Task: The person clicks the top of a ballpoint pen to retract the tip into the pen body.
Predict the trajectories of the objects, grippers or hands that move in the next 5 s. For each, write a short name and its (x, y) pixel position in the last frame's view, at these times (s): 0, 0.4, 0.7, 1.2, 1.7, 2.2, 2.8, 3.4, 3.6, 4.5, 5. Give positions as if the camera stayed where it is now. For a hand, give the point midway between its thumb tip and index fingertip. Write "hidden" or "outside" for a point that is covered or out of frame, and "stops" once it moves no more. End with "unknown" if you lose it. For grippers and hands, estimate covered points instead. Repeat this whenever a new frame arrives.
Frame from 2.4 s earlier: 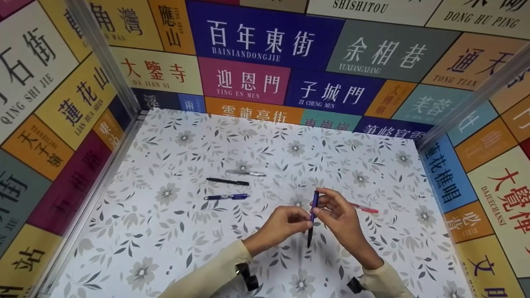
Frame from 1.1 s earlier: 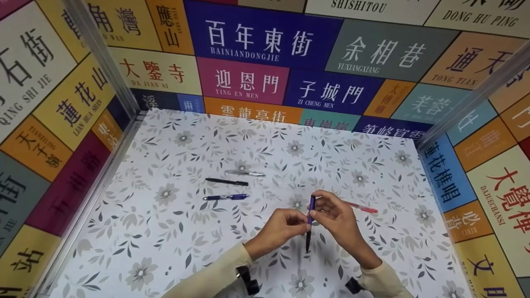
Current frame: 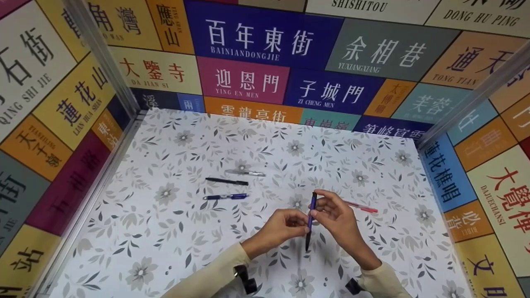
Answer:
blue pen with black grip: (311, 221) (311, 217) (309, 214) (305, 212) (299, 210) (296, 205) (292, 201) (293, 199) (293, 200) (293, 196) (293, 195)
left hand: (315, 223) (313, 220) (310, 217) (304, 216) (298, 214) (294, 209) (291, 205) (290, 202) (289, 202) (295, 195) (294, 193)
right hand: (318, 198) (319, 197) (322, 199) (329, 203) (337, 213) (347, 215) (351, 219) (355, 223) stops

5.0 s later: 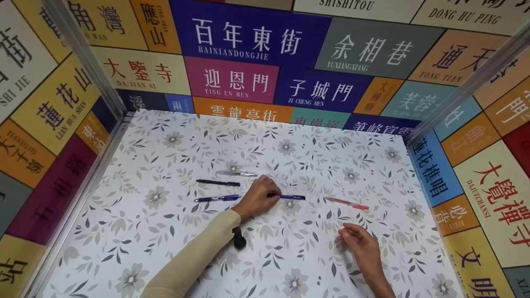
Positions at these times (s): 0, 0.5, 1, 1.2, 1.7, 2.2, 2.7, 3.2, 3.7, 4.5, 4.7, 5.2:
left hand: (286, 193) (288, 191) (297, 192) (301, 192) (310, 190) (318, 189) (323, 188) (328, 188) (334, 191) (345, 196) stops
right hand: (347, 225) (351, 225) (353, 226) (353, 227) (351, 227) (354, 228) (356, 229) (357, 231) (357, 231) stops

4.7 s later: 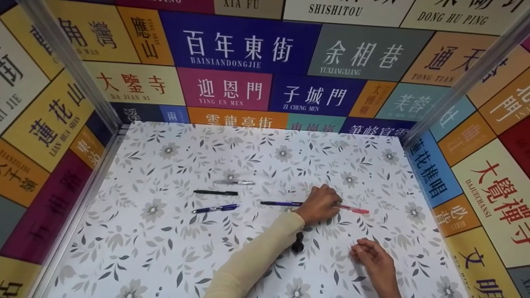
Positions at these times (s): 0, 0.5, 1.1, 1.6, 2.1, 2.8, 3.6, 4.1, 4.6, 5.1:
red and clear pen: (347, 208) (347, 208) (345, 202) (342, 198) (335, 200) (322, 205) (313, 208) (311, 211) (313, 216) (312, 218)
left hand: (345, 202) (346, 203) (344, 199) (342, 196) (336, 198) (322, 205) (312, 209) (310, 214) (314, 220) (314, 225)
right hand: (361, 240) (360, 240) (358, 234) (354, 225) (349, 218) (346, 214) (335, 206) (331, 199) (328, 199) (324, 201)

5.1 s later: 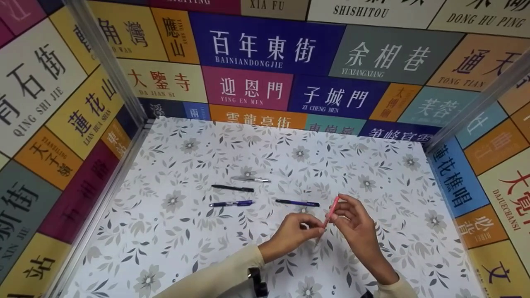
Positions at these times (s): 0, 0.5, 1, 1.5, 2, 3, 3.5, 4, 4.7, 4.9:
red and clear pen: (328, 218) (327, 221) (325, 224) (323, 225) (323, 226) (322, 227) (322, 224) (320, 223) (305, 209) (297, 206)
left hand: (329, 225) (330, 229) (329, 231) (328, 231) (328, 230) (328, 229) (327, 228) (324, 227) (309, 211) (302, 206)
right hand: (340, 202) (335, 205) (332, 207) (330, 208) (331, 208) (330, 208) (330, 207) (332, 206) (336, 207) (337, 208)

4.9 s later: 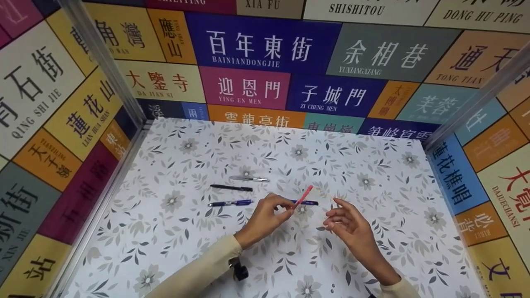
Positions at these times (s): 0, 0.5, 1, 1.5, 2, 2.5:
red and clear pen: (296, 205) (280, 200) (265, 197) (253, 195) (240, 194) (235, 195)
left hand: (301, 205) (284, 199) (270, 196) (258, 193) (244, 191) (238, 191)

